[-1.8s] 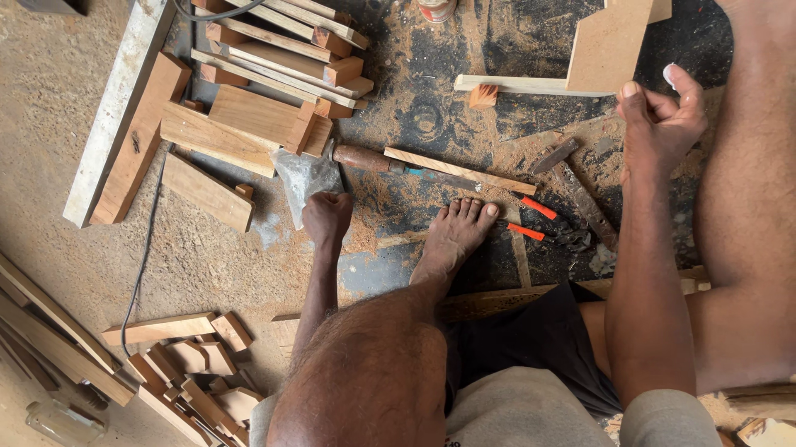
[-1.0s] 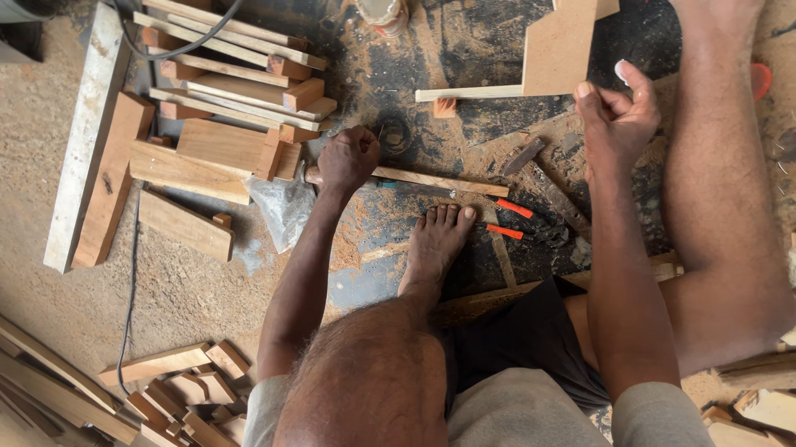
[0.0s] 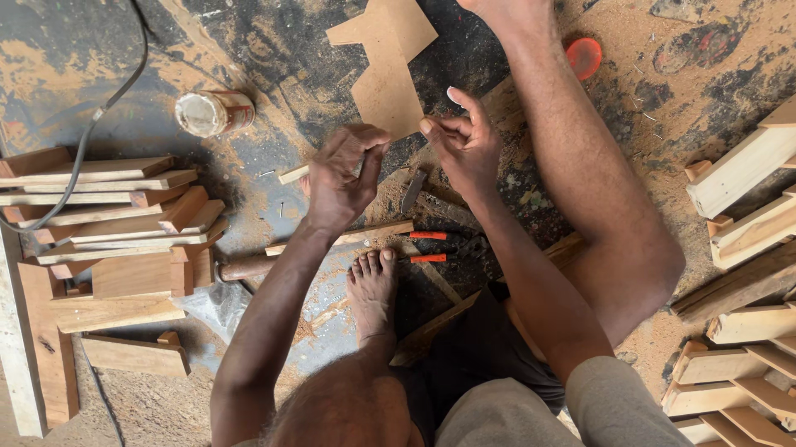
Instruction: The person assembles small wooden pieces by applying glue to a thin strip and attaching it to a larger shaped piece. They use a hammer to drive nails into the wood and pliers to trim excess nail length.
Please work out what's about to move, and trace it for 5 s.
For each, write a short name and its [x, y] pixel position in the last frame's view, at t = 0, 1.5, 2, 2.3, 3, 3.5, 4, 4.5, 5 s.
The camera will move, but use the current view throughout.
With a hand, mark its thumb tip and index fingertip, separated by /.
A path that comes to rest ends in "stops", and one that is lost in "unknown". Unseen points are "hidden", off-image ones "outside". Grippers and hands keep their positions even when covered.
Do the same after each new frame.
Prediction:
hammer with wooden handle: [437, 204] [437, 204] [437, 204] [437, 204] [437, 204] [437, 204] [437, 204] [459, 187] [477, 157]
notched wooden panel assembly: [387, 89] [378, 89] [379, 87] [381, 87] [382, 86] [384, 84] [388, 78] [392, 72] [395, 71]
left hand: [383, 145]/[387, 141] [396, 141]/[394, 144] [395, 140]/[398, 142] [402, 142]/[407, 139] [401, 137]/[404, 138] [404, 140]/[408, 138] [405, 140]/[411, 133] [414, 127]/[414, 120] [416, 121]/[411, 105]
right hand: [427, 124]/[448, 93] [416, 133]/[437, 103] [417, 134]/[435, 105] [418, 133]/[438, 104] [419, 133]/[438, 105] [422, 132]/[441, 103] [435, 172]/[474, 131] [474, 193]/[496, 151] [478, 185]/[509, 142]

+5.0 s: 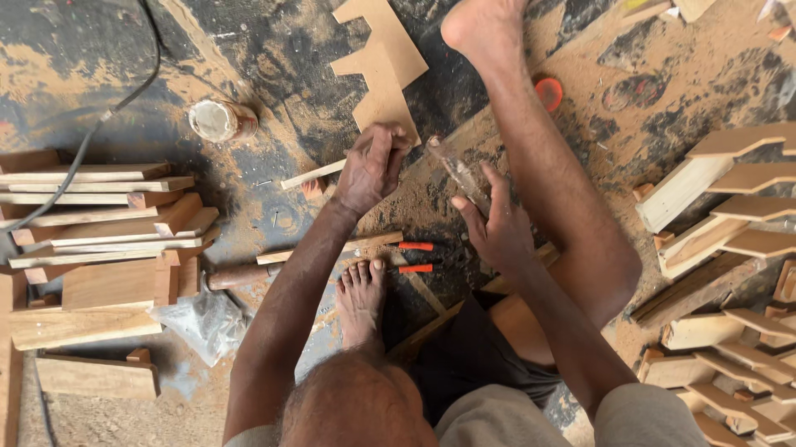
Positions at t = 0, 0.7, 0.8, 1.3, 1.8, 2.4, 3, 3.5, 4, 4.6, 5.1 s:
hammer with wooden handle: [460, 174] [442, 170] [443, 162] [456, 162] [443, 164] [443, 160] [453, 160] [436, 102] [443, 111] stops
left hand: [400, 145]/[397, 130] [401, 145]/[396, 129] [404, 147]/[397, 121] [400, 148]/[396, 121] [396, 148]/[396, 130] [395, 148]/[393, 134] [394, 148]/[391, 131] [389, 148]/[397, 138] [390, 162]/[385, 120] stops
right hand: [459, 201]/[485, 164] [450, 194]/[456, 154] [451, 189]/[462, 145] [460, 187]/[479, 150] [450, 191]/[458, 153] [449, 186]/[460, 145] [451, 188]/[471, 148] [409, 139]/[433, 106] [415, 142]/[436, 108] [416, 144]/[430, 121] [414, 145]/[434, 114]

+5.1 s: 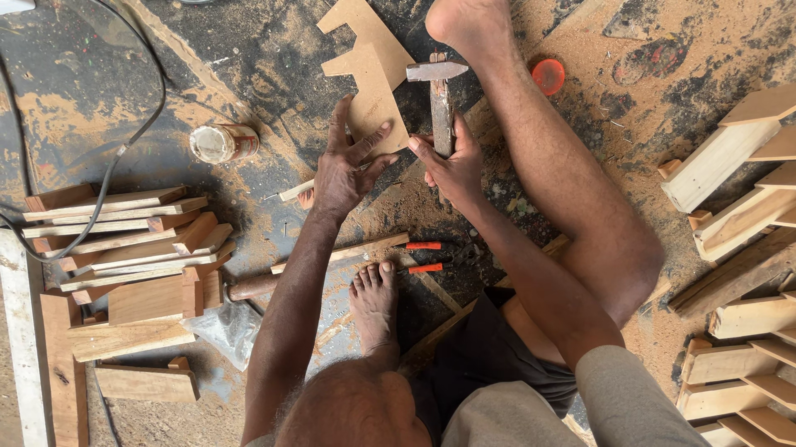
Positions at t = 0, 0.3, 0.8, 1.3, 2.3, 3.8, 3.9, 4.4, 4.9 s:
hammer with wooden handle: [440, 108] [439, 109] [439, 114] [442, 109] [439, 105] [437, 105] [438, 105] [429, 147] [432, 145]
right hand: [415, 142]/[434, 108] [414, 142]/[430, 112] [416, 144]/[426, 130] [416, 141]/[427, 120] [411, 138]/[427, 121] [414, 138]/[431, 115] [415, 136]/[435, 105] [441, 176]/[438, 133] [446, 173]/[443, 133]

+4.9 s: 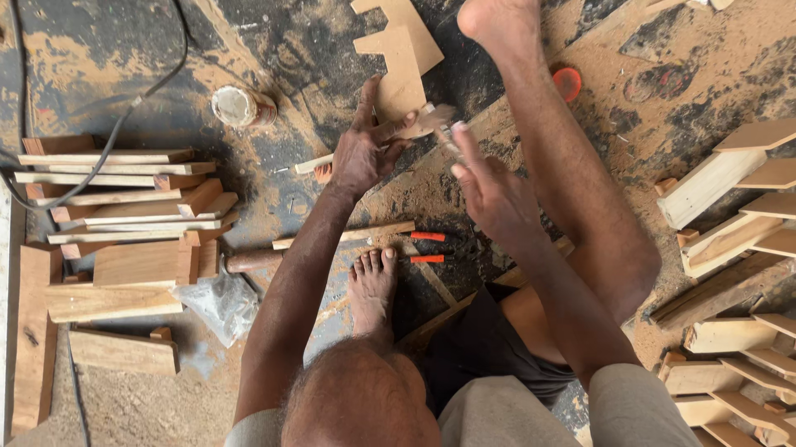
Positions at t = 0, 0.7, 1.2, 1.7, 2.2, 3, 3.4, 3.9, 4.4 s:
hammer with wooden handle: [450, 139] [453, 136] [446, 140] [473, 96] [456, 92] [458, 93] [459, 93] [471, 79] [472, 82]
left hand: [411, 147]/[413, 117] [409, 147]/[414, 119] [409, 146]/[412, 117] [408, 148]/[409, 119] [394, 148]/[402, 109] [394, 147]/[404, 110] [375, 144]/[358, 97] [263, 221]/[255, 215] [299, 197]/[292, 201]
right hand: [460, 168]/[463, 128] [460, 169]/[469, 131] [455, 173]/[458, 133] [445, 124]/[494, 75] [427, 123]/[473, 72] [430, 125]/[476, 75] [433, 123]/[478, 74] [446, 115]/[492, 65] [447, 115]/[495, 65]

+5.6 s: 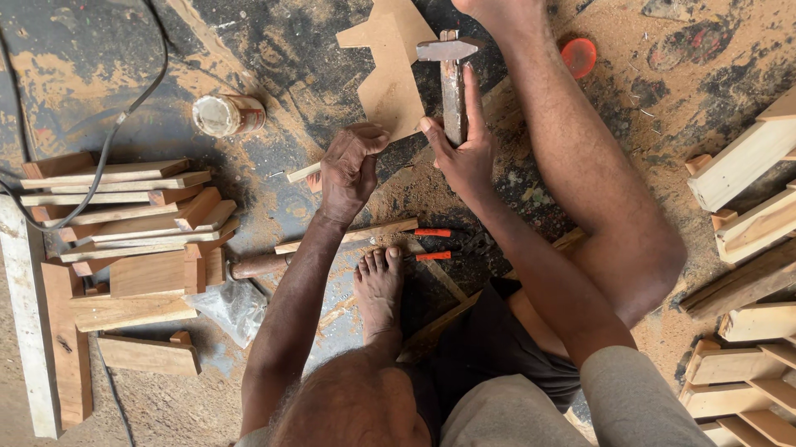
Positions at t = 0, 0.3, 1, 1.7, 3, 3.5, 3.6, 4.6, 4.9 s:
hammer with wooden handle: [451, 88] [450, 88] [449, 89] [457, 92] [433, 132] [427, 132] [432, 123] [459, 74] [456, 75]
notched wooden panel assembly: [391, 82] [389, 83] [388, 82] [391, 76] [396, 66] [396, 66] [395, 63] [396, 70] [400, 70]
left hand: [381, 145]/[384, 144] [381, 144]/[384, 146] [377, 141]/[382, 143] [384, 138]/[389, 132] [394, 121]/[383, 108] [390, 121]/[381, 106] [391, 123]/[381, 107] [391, 141]/[356, 74] [398, 134]/[370, 56]
right hand: [425, 122]/[469, 71] [423, 122]/[467, 73] [423, 122]/[467, 72] [443, 117]/[476, 71] [445, 160]/[444, 119] [448, 165]/[438, 123] [453, 161]/[448, 119] [430, 113]/[477, 46] [431, 113]/[475, 48]

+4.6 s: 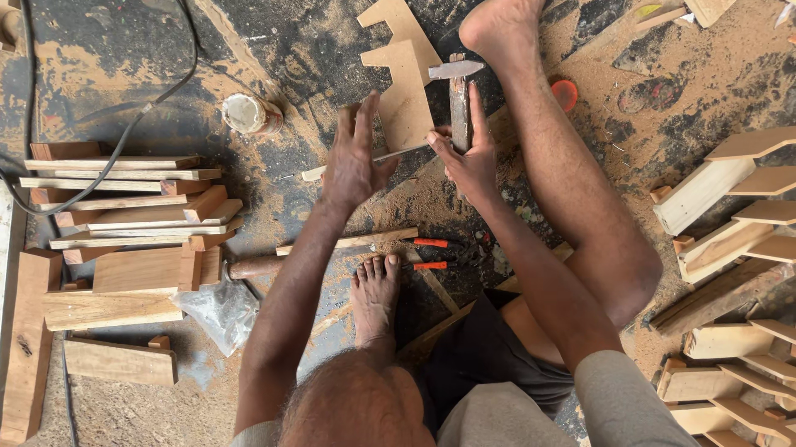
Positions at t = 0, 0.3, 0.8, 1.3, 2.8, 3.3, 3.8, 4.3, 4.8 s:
hammer with wooden handle: [459, 106] [456, 106] [478, 109] [453, 148] [438, 151] [446, 149] [457, 153] [431, 158] [444, 148]
left hand: [392, 161]/[368, 96] [398, 156]/[379, 84] [399, 156]/[383, 91] [406, 154]/[388, 85] [398, 147]/[386, 88] stops
right hand: [431, 138]/[476, 83] [431, 138]/[474, 85] [467, 136]/[509, 97] [465, 181]/[473, 142] [461, 192]/[458, 154] [463, 178]/[468, 140] [465, 184]/[475, 152] [456, 190]/[455, 153] [457, 179]/[462, 142]

